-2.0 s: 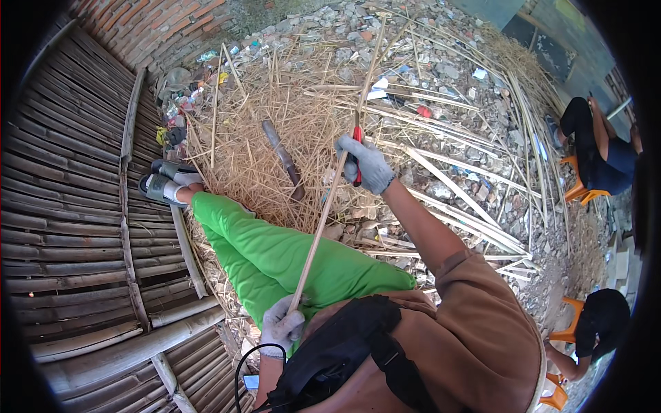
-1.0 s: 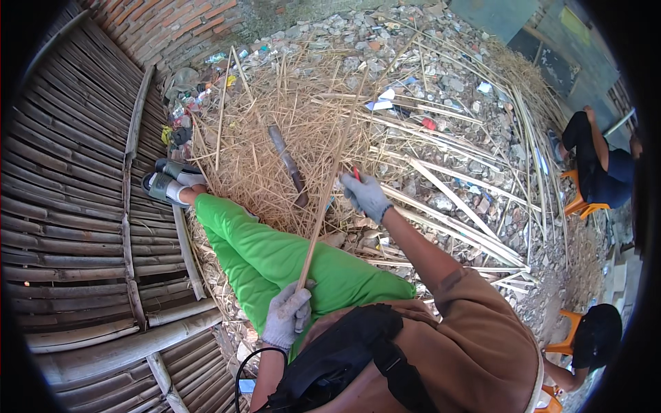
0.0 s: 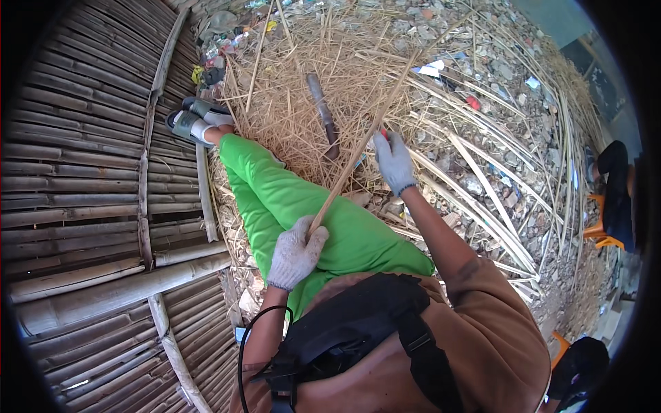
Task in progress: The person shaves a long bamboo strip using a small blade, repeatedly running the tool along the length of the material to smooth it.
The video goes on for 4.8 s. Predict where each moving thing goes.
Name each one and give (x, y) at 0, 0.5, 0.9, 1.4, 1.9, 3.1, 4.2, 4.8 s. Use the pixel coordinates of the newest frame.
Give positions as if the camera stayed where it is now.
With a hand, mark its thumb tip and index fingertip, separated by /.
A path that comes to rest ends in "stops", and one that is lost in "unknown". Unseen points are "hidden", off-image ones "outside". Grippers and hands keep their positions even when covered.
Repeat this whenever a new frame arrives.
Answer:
long bamboo strip: (370, 134) (362, 147) (362, 142) (366, 134) (370, 136) (356, 142) (349, 157) (352, 158)
small red-handled knife: (384, 134) (363, 168) (359, 182) (346, 199) (375, 158) (348, 170) (358, 150) (348, 190)
left hand: (323, 230)/(315, 221) (335, 228)/(329, 217) (324, 221)/(336, 220) (320, 214)/(337, 216) (324, 223)/(340, 228) (296, 236)/(316, 243) (282, 264)/(300, 271) (293, 265)/(304, 272)
right hand: (376, 136)/(378, 137) (358, 173)/(364, 176) (352, 189)/(367, 192) (341, 204)/(356, 206) (367, 162)/(383, 169) (341, 176)/(358, 177) (355, 149)/(363, 150) (341, 193)/(362, 198)

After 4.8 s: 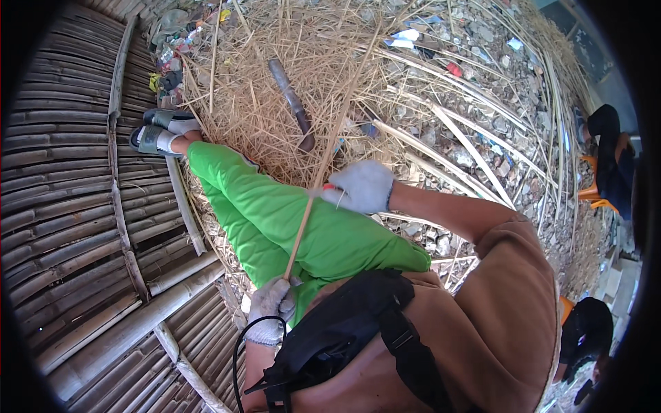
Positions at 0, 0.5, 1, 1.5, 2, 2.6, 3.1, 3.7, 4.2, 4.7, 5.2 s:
long bamboo strip: (328, 153) (330, 157) (324, 156) (328, 156) (324, 154) (329, 151) (331, 152) (328, 148) (294, 151) (296, 194) (313, 183)
small red-handled knife: (329, 188) (347, 131) (323, 176) (329, 161) (349, 108) (332, 163) (365, 96) (357, 88) (315, 75) (310, 189) (349, 133)
left hand: (283, 281)/(296, 284) (283, 282)/(299, 285) (274, 275)/(298, 281) (277, 283)/(299, 288) (281, 283)/(298, 286) (293, 286)/(296, 282) (296, 290)/(296, 285) (284, 304)/(278, 302) (287, 263)/(283, 254) (301, 215)/(310, 211) (302, 242)/(323, 243)
right hand: (322, 195)/(346, 193) (340, 134)/(360, 144) (319, 185)/(337, 178) (325, 159)/(340, 161) (339, 111)/(357, 119) (325, 168)/(353, 173) (358, 94)/(375, 104) (340, 87)/(342, 101) (297, 80)/(286, 95) (306, 193)/(323, 185) (330, 104)/(323, 120)

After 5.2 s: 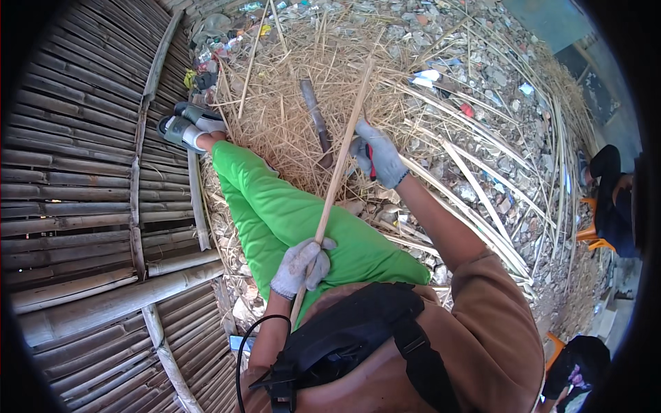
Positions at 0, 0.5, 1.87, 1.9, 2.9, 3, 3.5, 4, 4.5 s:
long bamboo strip: (333, 191) (341, 177) (339, 165) (338, 169) (334, 178) (332, 182) (354, 160) (335, 181) (290, 232)
small red-handled knife: (370, 153) (361, 142) (335, 198) (338, 202) (345, 172) (334, 196) (379, 128) (343, 141) (316, 136)
left hand: (314, 243)/(332, 248) (332, 231)/(326, 217) (312, 264)/(322, 264) (313, 263)/(322, 264) (316, 267)/(317, 266) (314, 269)/(316, 266) (319, 279)/(323, 277) (307, 281)/(327, 285) (299, 307)/(306, 291)
right hand: (358, 124)/(349, 138) (339, 146)/(337, 147) (334, 193)/(347, 192) (332, 205)/(347, 202) (348, 166)/(356, 179) (341, 181)/(348, 190) (379, 120)/(380, 139) (344, 129)/(314, 143) (271, 101)/(281, 115)

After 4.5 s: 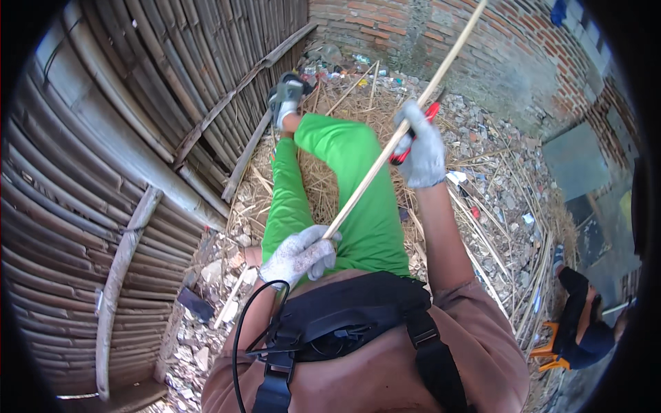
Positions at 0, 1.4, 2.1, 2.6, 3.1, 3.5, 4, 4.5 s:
long bamboo strip: (372, 173) (383, 177) (389, 145) (398, 42) (330, 122) (331, 189) (330, 212) (331, 218)
small red-handled knife: (415, 132) (409, 158) (421, 137) (419, 3) (428, 83) (358, 166) (359, 182) (366, 182)
left hand: (330, 244)/(336, 240) (323, 212)/(338, 210) (320, 213)/(317, 207) (289, 73)/(267, 40) (321, 148)/(314, 135) (307, 241)/(308, 241) (337, 213)/(335, 211) (343, 210)/(341, 209)
right hand: (409, 105)/(405, 115) (403, 146)/(397, 145) (406, 133)/(417, 123) outside (423, 23)/(414, 34) (341, 156)/(346, 167) (345, 173)/(351, 183) (359, 174)/(358, 187)

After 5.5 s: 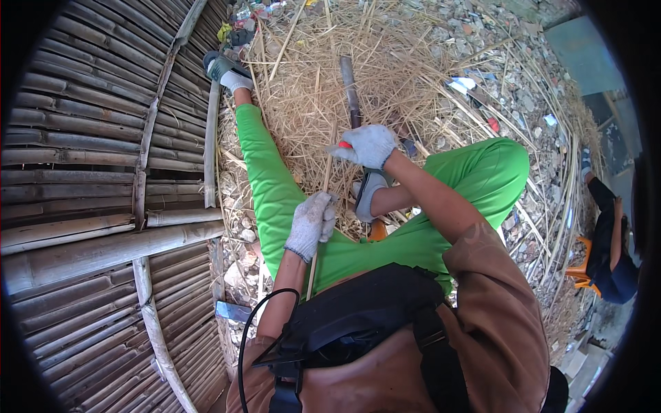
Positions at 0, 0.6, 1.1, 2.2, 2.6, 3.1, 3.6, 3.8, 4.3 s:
long bamboo strip: (321, 212) (325, 205) (313, 195) (313, 196) (313, 196) (299, 181) (317, 175) (295, 183) (282, 205)
small red-handled knife: (344, 146) (347, 157) (357, 108) (329, 118) (334, 115) (320, 128) (376, 125) (471, 141) hidden
left hand: (326, 196)/(335, 201) (327, 200)/(336, 206) (322, 197)/(323, 195) (326, 194)/(314, 176) (327, 167)/(312, 143) (306, 175)/(308, 167) (324, 170)/(328, 160) (305, 161)/(308, 152) (289, 162)/(283, 150)
right hand: (332, 155)/(356, 150) (334, 162)/(350, 164) (339, 114)/(340, 127) (311, 122)/(322, 134) (314, 120)/(332, 136) (303, 127)/(317, 145) (355, 113)/(353, 130) (426, 143)/(397, 167) unknown

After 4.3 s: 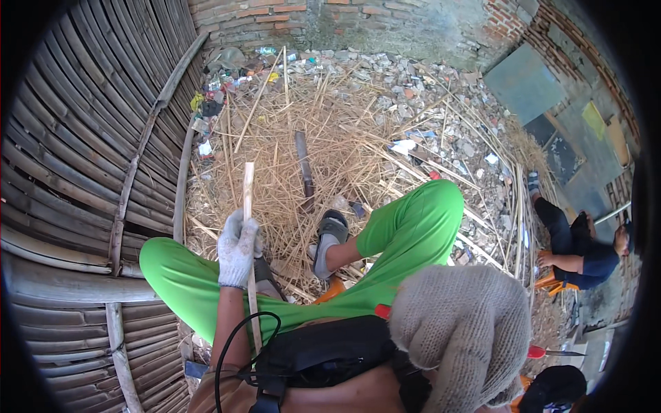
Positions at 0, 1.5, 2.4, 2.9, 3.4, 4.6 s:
long bamboo strip: (250, 258) (305, 233) (315, 228) (315, 229) (321, 228) (321, 234)
small red-handled knife: (533, 352) (340, 191) (335, 198) (335, 195) (343, 187) (342, 190)
left hand: (255, 221)/(250, 212) (312, 212)/(316, 217) (321, 211)/(326, 216) (322, 212)/(325, 216) (327, 218)/(329, 226) (329, 220)/(330, 229)
right hand: (518, 401)/outside (331, 194)/(343, 196) (335, 200)/(343, 202) (335, 197)/(342, 200) (343, 189)/(348, 193) (344, 193)/(349, 193)

